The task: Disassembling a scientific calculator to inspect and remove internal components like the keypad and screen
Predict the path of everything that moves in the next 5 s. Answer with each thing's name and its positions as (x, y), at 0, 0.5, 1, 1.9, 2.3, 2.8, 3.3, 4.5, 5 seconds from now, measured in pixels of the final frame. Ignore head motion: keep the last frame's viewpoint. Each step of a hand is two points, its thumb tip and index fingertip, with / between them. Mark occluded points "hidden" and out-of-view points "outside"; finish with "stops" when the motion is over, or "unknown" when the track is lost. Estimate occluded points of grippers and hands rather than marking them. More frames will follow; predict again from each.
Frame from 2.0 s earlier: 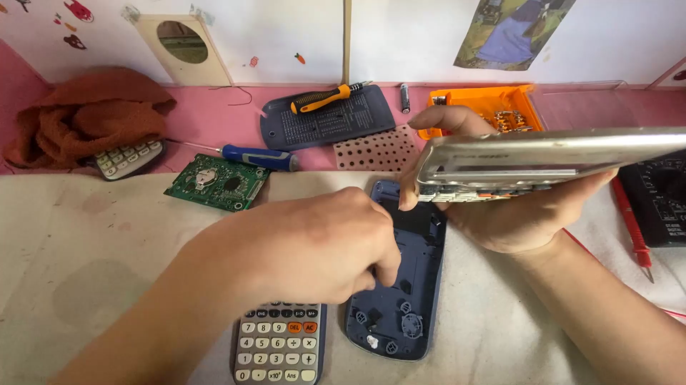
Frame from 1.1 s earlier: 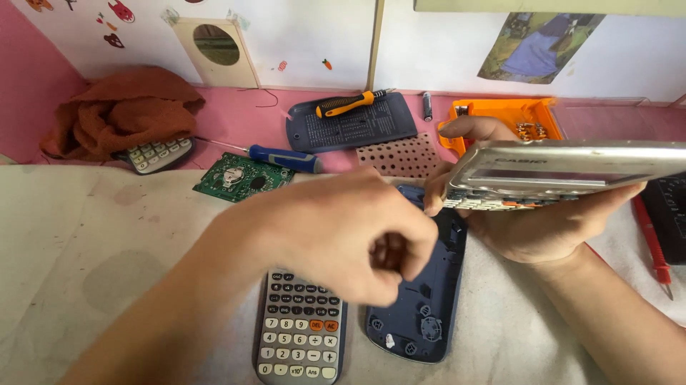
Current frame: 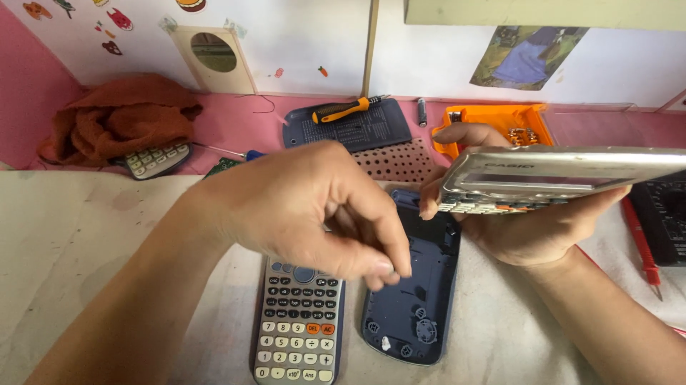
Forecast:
silver calculator front shell with keys: (549, 180) (445, 292) (388, 331) (450, 268) (477, 225) (480, 220) (491, 213) (559, 220) (559, 249)
small dark calculator key: hidden hidden hidden hidden hidden hidden hidden (414, 178) (424, 216)
left hand: (386, 272)/(404, 276) (371, 224)/(395, 215) (409, 293)/(423, 299) (354, 239)/(377, 250) (381, 283)/(403, 267) (376, 256)/(372, 269) (397, 279)/(433, 285) (406, 178)/(424, 170) (425, 205)/(446, 222)
right hand: (620, 185)/(441, 133) (556, 288)/(400, 171) outside/(405, 174) (552, 304)/(451, 126) (577, 255)/(473, 109) (574, 246)/(474, 108) (581, 241)/(476, 110) (633, 239)/(432, 114) (615, 242)/(414, 130)

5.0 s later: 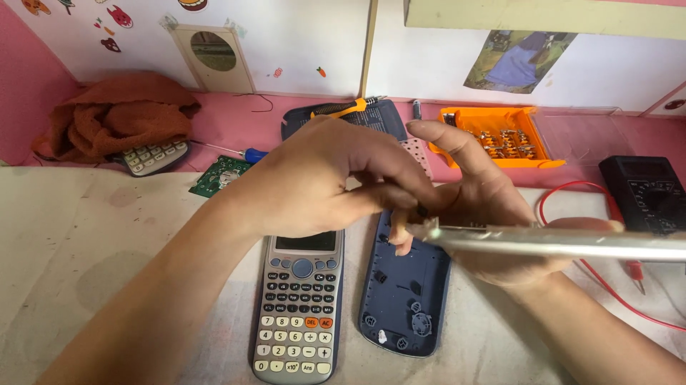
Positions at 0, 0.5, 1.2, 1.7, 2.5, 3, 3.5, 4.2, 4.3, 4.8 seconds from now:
silver calculator front shell with keys: (547, 241) (539, 192) (547, 200) (543, 186) (538, 201) (579, 202) (598, 175) (579, 167) (577, 167) (571, 166)
left hand: (421, 200)/(441, 217) (391, 194)/(415, 197) (398, 222)/(414, 199) (420, 201)/(436, 180) (450, 197)/(444, 187) (389, 185)/(417, 182) (391, 205)/(411, 204) (386, 213)/(391, 208) (385, 207)/(378, 211) (375, 192)/(385, 209)
right hand: (597, 231)/(411, 129) (613, 204)/(436, 111) (626, 208)/(427, 112) (628, 195)/(434, 104) (611, 203)/(425, 117) (657, 218)/(458, 97) outside/(500, 71) (676, 187)/(485, 76) (680, 184)/(485, 78) (667, 179)/(481, 80)

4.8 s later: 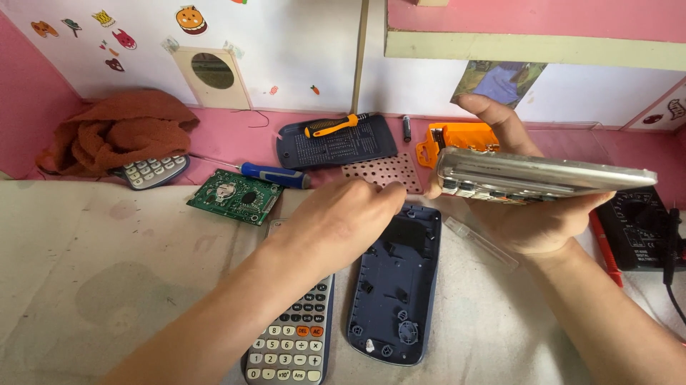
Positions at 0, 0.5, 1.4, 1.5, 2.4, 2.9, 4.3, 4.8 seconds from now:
silver calculator front shell with keys: (534, 178) (536, 165) (535, 167) (536, 166) (540, 190) (488, 252) (471, 237) (459, 243)
small dark calculator key: hidden (428, 248) (442, 304) (440, 304) hidden hidden hidden hidden
left hand: (365, 201)/(374, 217) (420, 247)/(432, 235) (437, 310)/(478, 307) (431, 306)/(477, 311) (380, 171)/(405, 162) (397, 224)/(422, 220) (397, 221)/(432, 239) (402, 203)/(437, 202)
right hand: (606, 190)/(457, 99) (622, 180)/(466, 98) (611, 177)/(460, 96) (616, 178)/(462, 96) (579, 202)/(423, 121) (555, 237)/(388, 148) (548, 231)/(397, 141) (543, 239)/(405, 136)

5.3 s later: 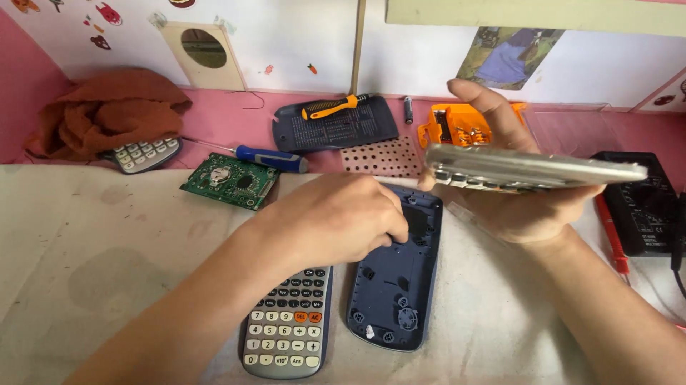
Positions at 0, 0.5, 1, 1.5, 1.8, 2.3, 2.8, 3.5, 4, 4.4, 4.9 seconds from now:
silver calculator front shell with keys: (523, 170) (518, 166) (524, 157) (513, 156) (511, 155) (511, 155) (512, 155) (497, 157) (513, 161) (495, 202) (471, 225)
small dark calculator key: hidden hidden hidden hidden hidden hidden (455, 322) (407, 221) (384, 170) hidden hidden
left hand: (381, 241)/(399, 239) (371, 234)/(366, 248) (391, 237)/(400, 240) (464, 309)/(462, 290) (462, 326)/(478, 313) (453, 333)/(470, 325) (443, 334)/(469, 302) (370, 213)/(384, 202) (379, 179)/(401, 165) (404, 201)/(424, 199) (395, 214)/(419, 212)
right hand: (596, 183)/(453, 88) (579, 181)/(448, 91) (589, 166)/(454, 87) (599, 163)/(457, 87) (595, 159)/(457, 87) (595, 159)/(457, 87) (599, 161)/(456, 87) (538, 174)/(452, 94) (584, 173)/(418, 92) (540, 193)/(399, 119) (505, 221)/(397, 128)

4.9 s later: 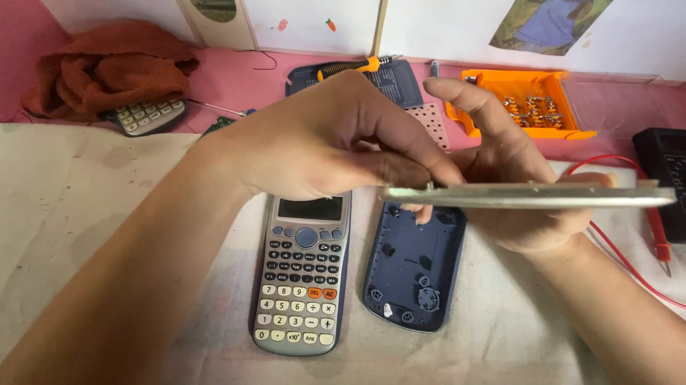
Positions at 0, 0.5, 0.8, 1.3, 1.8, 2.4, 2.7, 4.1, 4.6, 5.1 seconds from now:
silver calculator front shell with keys: (525, 196) (514, 129) (502, 138) (556, 104) (558, 100) (563, 99) (571, 99) (413, 249) (385, 251) (373, 226)
small blue-grey calculator key: (418, 224) (418, 224) (418, 224) (421, 213) (424, 199) (468, 246) (457, 246) hidden hidden hidden
left hand: (428, 183)/(457, 182) (430, 183)/(444, 182) (438, 194)/(459, 164) (391, 214)/(403, 219) (414, 206)/(444, 207) (467, 258)/(500, 211) (453, 249)/(486, 202) (472, 219)/(487, 170) (470, 221)/(496, 204) (455, 206)/(481, 185)
right hand: (593, 187)/(433, 84) (618, 139)/(466, 66) (607, 148)/(461, 66) (660, 115)/(489, 87) (647, 92)/(500, 78) (666, 111)/(573, 35) (666, 114)/(610, 36) (477, 217)/(487, 207) (519, 236)/(410, 106) (519, 225)/(394, 125)

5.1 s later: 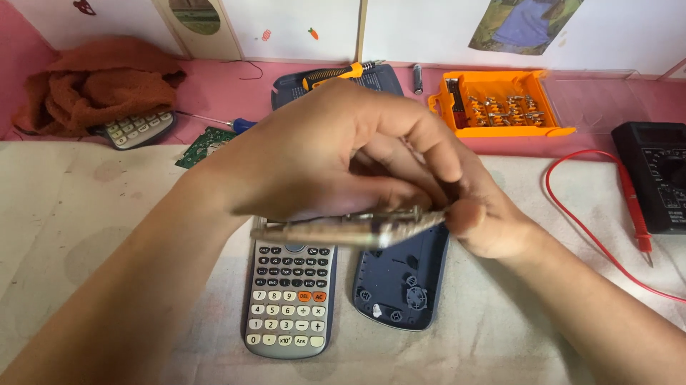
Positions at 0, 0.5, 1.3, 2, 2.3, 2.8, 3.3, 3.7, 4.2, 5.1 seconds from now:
silver calculator front shell with keys: (348, 227) (343, 220) (354, 236) (377, 234) (395, 215) (404, 221) (376, 264) (391, 241) (377, 238) (383, 241)
left hand: (428, 204)/(450, 183) (419, 199)/(439, 172) (391, 196)/(458, 197) (351, 187)/(436, 208) (370, 203)/(426, 246) (406, 238)/(413, 278) (413, 240)/(404, 278) (379, 238)/(407, 280) (391, 249)/(412, 269) (401, 231)/(390, 246)
right hand: (474, 220)/(370, 129) (477, 215)/(344, 160) (456, 238)/(389, 98) (438, 285)/(439, 71) (439, 278)/(455, 70) (426, 281)/(436, 77) (418, 281)/(415, 89) (406, 281)/(413, 93) (403, 268)/(409, 86) (429, 281)/(414, 88)

